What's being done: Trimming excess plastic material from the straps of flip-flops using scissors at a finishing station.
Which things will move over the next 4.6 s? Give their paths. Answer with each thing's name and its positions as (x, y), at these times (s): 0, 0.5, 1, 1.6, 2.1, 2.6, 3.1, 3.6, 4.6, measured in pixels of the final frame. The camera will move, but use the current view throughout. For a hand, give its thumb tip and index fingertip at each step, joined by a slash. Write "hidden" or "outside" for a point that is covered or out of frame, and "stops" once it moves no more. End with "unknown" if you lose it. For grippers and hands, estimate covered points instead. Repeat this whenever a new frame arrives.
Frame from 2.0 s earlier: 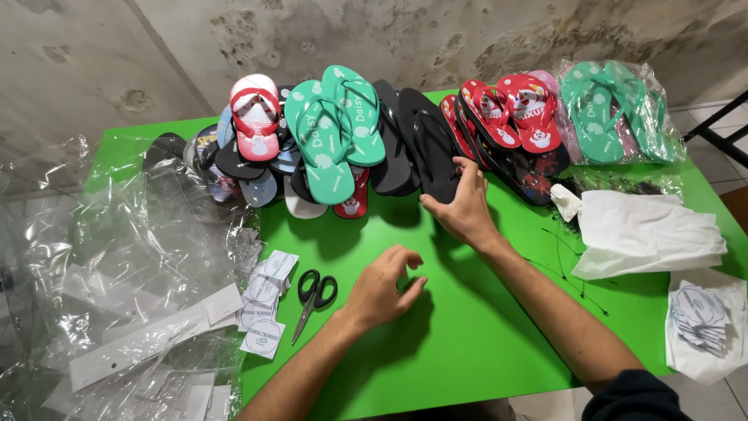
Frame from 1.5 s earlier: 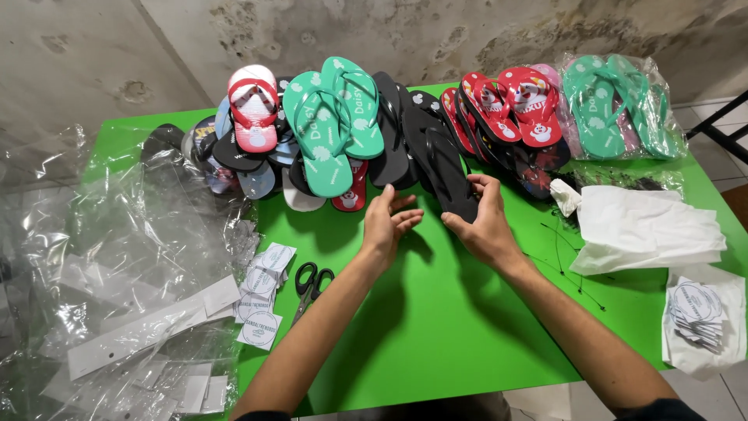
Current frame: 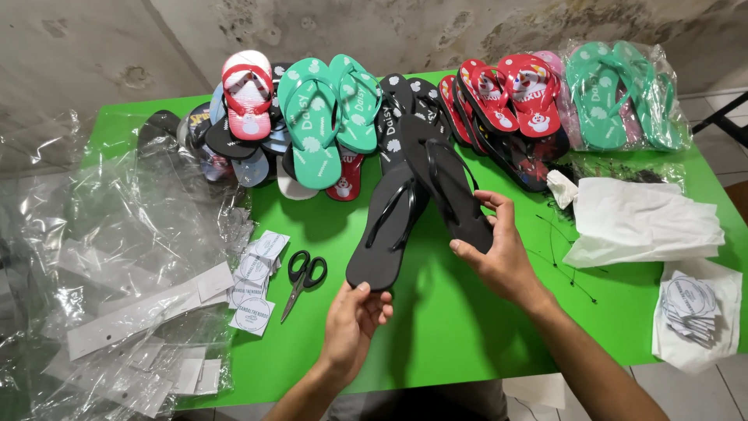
plain black flip-flop: (444, 182) (468, 242) (464, 253) (469, 248) stops
plain black flip-flop: (389, 225) (389, 259) (391, 247) (363, 250) (358, 263) (357, 267) (364, 283) (363, 287) (353, 191)
black-handled scissors: (300, 282) (300, 282) (300, 282) (300, 282) (300, 282) (300, 282) (297, 284) (293, 279) (449, 237)
left hand: (364, 286)/(373, 289) (398, 351)/(388, 352) (401, 334)/(382, 294) (381, 333)/(362, 304) (377, 339)/(366, 303) (377, 339)/(370, 308) (365, 339)/(362, 306) (358, 344)/(356, 311) (394, 282)/(379, 245)
right hand: (456, 243)/(476, 196) (465, 302)/(490, 255) (446, 311)/(475, 266) (396, 317)/(398, 288) (400, 304)/(392, 295) (401, 311)/(397, 297) (311, 272)/(301, 277) (301, 262)/(284, 267) (440, 253)/(443, 221)

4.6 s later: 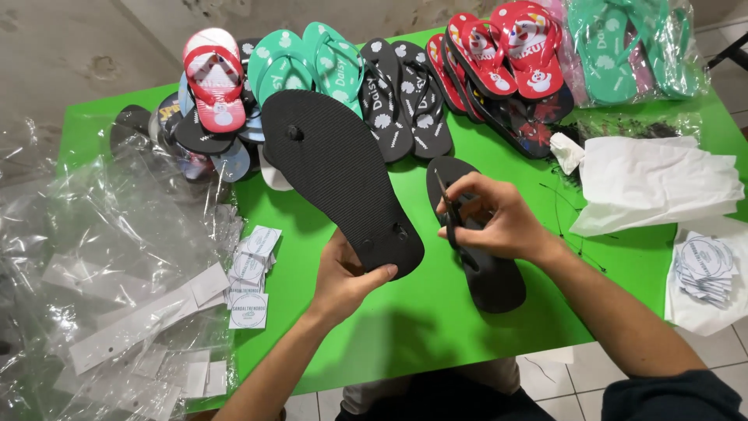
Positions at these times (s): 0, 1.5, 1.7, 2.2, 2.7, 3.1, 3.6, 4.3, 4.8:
plain black flip-flop: (341, 181) (340, 188) (338, 188) (351, 189) (363, 193) (364, 189) (368, 187) (372, 184) (383, 181)
black-handled scissors: (451, 216) (420, 238) (421, 239) (425, 242) (426, 251) stops
left hand: (396, 270)/(377, 232) (372, 230)/(368, 215) (372, 230)/(368, 216) (377, 238)/(368, 219) (377, 243)/(375, 224) (382, 242)/(377, 221) (385, 244)/(377, 220) (388, 243)/(381, 221) (389, 243)/(386, 231)
right hand: (442, 235)/(443, 201) (431, 246)/(420, 229) (431, 246)/(420, 227) (436, 245)/(423, 229) (436, 256)/(424, 242) (440, 260)/(429, 249) (446, 254)/(429, 245) (435, 264)/(424, 251) (433, 266)/(425, 256)

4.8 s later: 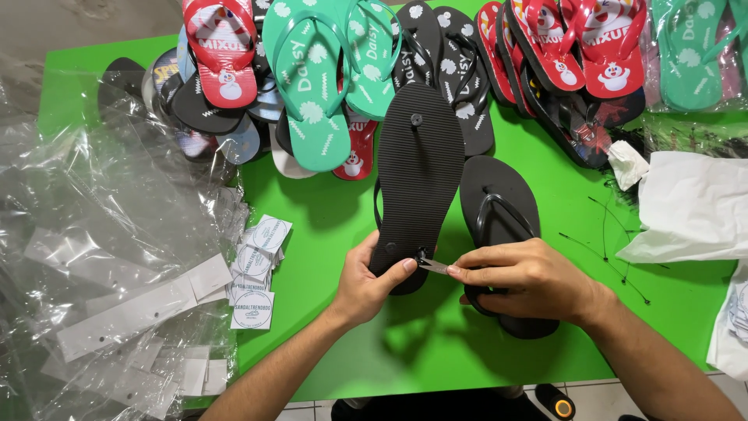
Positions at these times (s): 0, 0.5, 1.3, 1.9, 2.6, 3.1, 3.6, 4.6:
right hand: (465, 293)/(459, 283) (475, 284)/(459, 281) (471, 279)/(457, 274) (468, 279)/(456, 276) (470, 282)/(457, 279) (470, 279)/(455, 278) (469, 283)/(453, 278) (474, 275)/(458, 270)

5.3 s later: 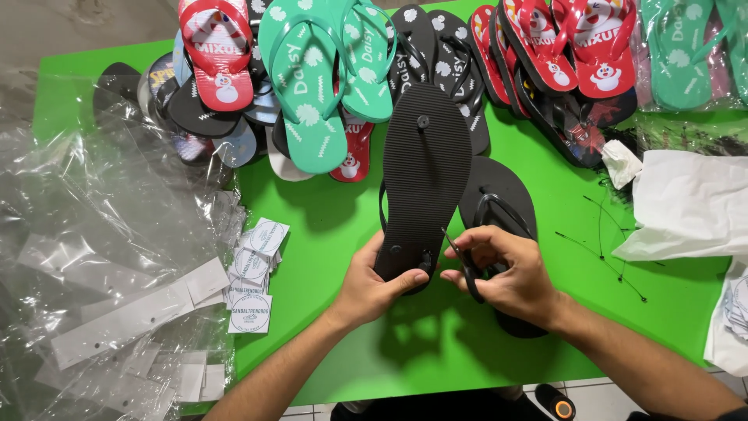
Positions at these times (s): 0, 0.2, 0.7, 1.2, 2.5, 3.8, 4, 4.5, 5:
plain black flip-flop: (421, 187) (411, 183) (467, 236) (404, 172) (404, 179) (411, 192) (414, 194) (421, 200) (434, 215)
black-handled scissors: (466, 264) (477, 262) (491, 283) (462, 260) (452, 263) (456, 273) (456, 273) (455, 276) (455, 279)
left hand: (428, 271)/(418, 240) (427, 273)/(415, 247) (389, 238)/(403, 234) (417, 266)/(401, 241) (407, 248)/(403, 228) (404, 244)/(407, 239) (408, 248)/(408, 238) (411, 266)/(386, 247) (406, 270)/(393, 220)
right hand: (445, 274)/(451, 245) (450, 264)/(467, 241) (467, 252)/(483, 237) (452, 264)/(455, 248) (458, 268)/(448, 264) (447, 288)/(449, 271) (449, 283)/(450, 274) (455, 276)/(454, 281) (448, 285)/(447, 282)

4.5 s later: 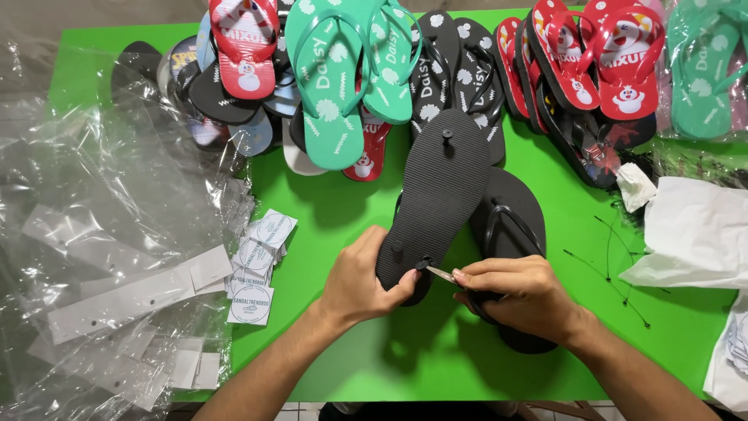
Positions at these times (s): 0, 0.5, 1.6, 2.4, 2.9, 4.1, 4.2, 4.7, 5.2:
plain black flip-flop: (434, 206) (446, 222) (439, 233) (440, 237) (441, 238) stops
black-handled scissors: (463, 285) (462, 289) (459, 300) (464, 302) (464, 305) (467, 305) stops
left hand: (418, 272)/(394, 250) (413, 275)/(404, 223) (410, 270)/(406, 271) (407, 274)/(410, 277) (409, 275)/(412, 280) (410, 277)/(417, 276) (414, 276)/(419, 273) stops
right hand: (462, 285)/(461, 290) (455, 294)/(454, 291) (452, 319)/(451, 301) (461, 326)/(458, 303) (462, 332)/(455, 306) (466, 334)/(457, 307) (466, 334)/(457, 307) (464, 328)/(457, 302) (462, 328)/(456, 303)

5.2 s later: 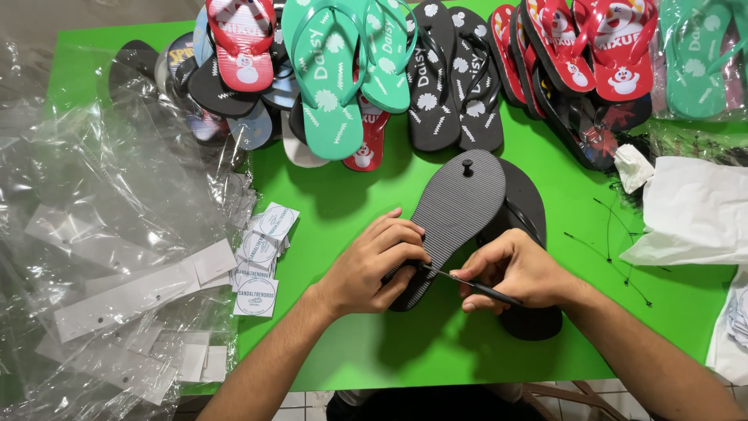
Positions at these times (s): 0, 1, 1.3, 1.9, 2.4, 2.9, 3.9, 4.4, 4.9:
plain black flip-flop: (448, 226) (449, 228) (453, 222) (443, 220) (420, 243) (401, 268) (400, 284) stops
black-handled scissors: (470, 284) (470, 285) (473, 288) (484, 278) (481, 275) (493, 286) (483, 255) (471, 253) (465, 255)
left hand: (413, 268)/(426, 258) (424, 270)/(422, 260) (425, 272)/(422, 261) (423, 273)/(416, 262) (442, 290)/(428, 282) (475, 316)/(463, 301) (427, 248)/(427, 241) (423, 250)/(419, 246) (424, 245)/(411, 245)
right hand: (466, 313)/(459, 288) (460, 305)/(460, 286) (463, 311)/(460, 284) (471, 302)/(471, 271) (465, 306)/(459, 255) (474, 306)/(465, 268) (472, 263)/(477, 243) (490, 263)/(474, 258) (493, 263)/(468, 255)

